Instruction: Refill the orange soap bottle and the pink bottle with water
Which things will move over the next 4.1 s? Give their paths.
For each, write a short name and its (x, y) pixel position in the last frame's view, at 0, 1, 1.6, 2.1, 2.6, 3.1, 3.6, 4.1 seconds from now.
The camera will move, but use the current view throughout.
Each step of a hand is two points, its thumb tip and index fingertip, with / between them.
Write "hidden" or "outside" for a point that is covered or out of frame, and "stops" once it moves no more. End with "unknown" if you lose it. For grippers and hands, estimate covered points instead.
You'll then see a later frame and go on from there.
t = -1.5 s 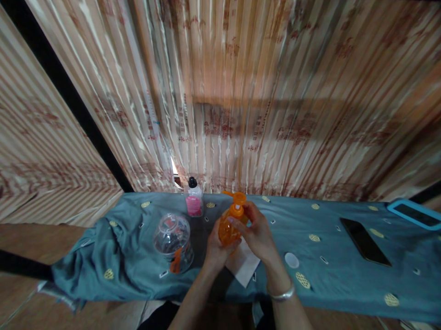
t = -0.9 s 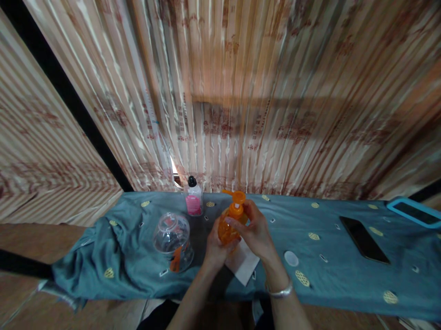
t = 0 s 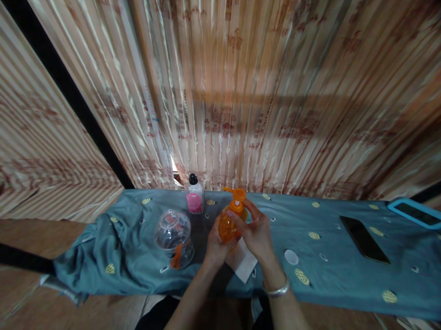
orange soap pump bottle: (232, 219) (233, 218) (232, 218) (231, 219) (231, 220) (232, 221) (231, 218) (238, 227)
white paper tissue: (243, 261) (243, 261) (241, 265) (256, 227) (244, 237) (234, 223) (234, 231) (240, 226)
right hand: (230, 211)/(234, 201) (231, 212)/(235, 201) (236, 238)/(238, 230) (254, 218)/(258, 225) (245, 222)/(241, 205) (226, 215)/(228, 209) (228, 219)/(235, 205) (233, 216)/(234, 210)

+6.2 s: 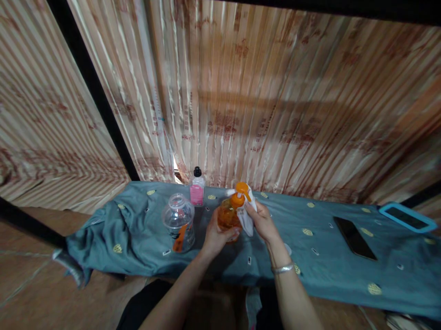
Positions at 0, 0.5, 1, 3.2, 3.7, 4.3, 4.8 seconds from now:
white paper tissue: (246, 214) (239, 208) (243, 200) hidden (235, 213) (232, 215) (242, 209)

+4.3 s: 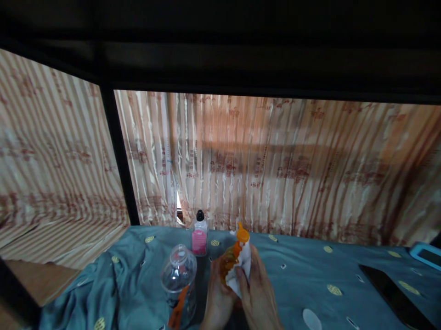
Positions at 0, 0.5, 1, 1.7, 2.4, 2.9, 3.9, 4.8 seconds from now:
orange soap pump bottle: (234, 261) (237, 264) (239, 264) (243, 268) (238, 268) (243, 270) stops
white paper tissue: (240, 270) (252, 260) (244, 260) (246, 298) (244, 262) (259, 297) (270, 272) (263, 291)
left hand: (238, 272)/(231, 258) (245, 285)/(231, 256) (250, 289)/(233, 258) (240, 293)/(228, 258) (241, 291)/(229, 261) (252, 299)/(228, 257) (248, 297)/(232, 266) (250, 299)/(228, 257)
right hand: (238, 268)/(244, 247) (257, 255)/(242, 250) (252, 255)/(245, 248) (245, 294)/(243, 278) (249, 252)/(243, 241) (244, 251)/(235, 258) (275, 254)/(260, 253) (255, 264)/(250, 269)

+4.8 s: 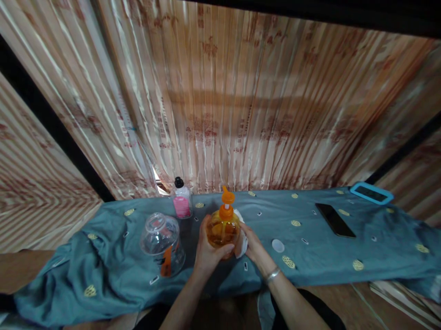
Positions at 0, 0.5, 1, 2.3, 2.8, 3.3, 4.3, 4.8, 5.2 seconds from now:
orange soap pump bottle: (223, 227) (213, 240) (211, 253) (255, 198) stops
white paper tissue: (241, 236) (236, 252) hidden (224, 251) stops
left hand: (230, 244)/(210, 217) (226, 254)/(210, 233) (223, 259)/(206, 234) (239, 226)/(225, 208) (215, 242)/(216, 225) (213, 250)/(214, 228) (217, 261)/(221, 245) (217, 262)/(221, 242) (212, 261)/(217, 242)
right hand: (235, 218)/(230, 222) (224, 228)/(221, 227) (232, 245)/(227, 233) (253, 203)/(252, 201) (255, 201)/(255, 202) unknown

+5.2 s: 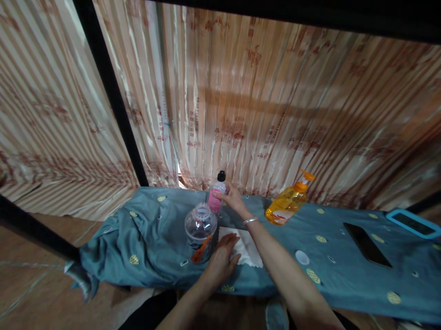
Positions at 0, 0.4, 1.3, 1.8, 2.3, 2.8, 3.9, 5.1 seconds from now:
small bottle with pink label: (217, 195) (243, 230) (244, 235) (245, 238) (246, 238) (247, 237) (248, 237) (255, 243)
black bottle cap: (221, 176) (254, 207) (255, 215) (255, 218) (257, 216) (259, 220) (259, 217) (272, 242)
left hand: (237, 256)/(241, 239) (233, 246)/(235, 235) (248, 246)/(240, 229) (247, 246)/(240, 233) unknown
right hand: (220, 188)/(222, 186) (244, 226)/(248, 220) (246, 218)/(244, 214) (247, 222)/(243, 218) (246, 221)/(250, 213) (254, 228)/(247, 217) (254, 223)/(253, 212) (276, 232)/(280, 222)

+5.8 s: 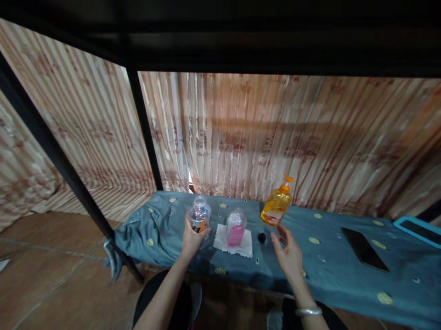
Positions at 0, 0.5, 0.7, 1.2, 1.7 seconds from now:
large clear water bottle with orange handle: (199, 218) (207, 239) (225, 241) (272, 235) (283, 244)
left hand: (208, 226)/(191, 211) (220, 250)/(210, 237) (238, 253)/(232, 240) (244, 227)/(228, 203) (244, 227)/(232, 208)
right hand: (272, 232)/(277, 225) (245, 256)/(243, 249) (260, 262)/(245, 251) (298, 255)/(281, 249) (311, 256)/(300, 253)

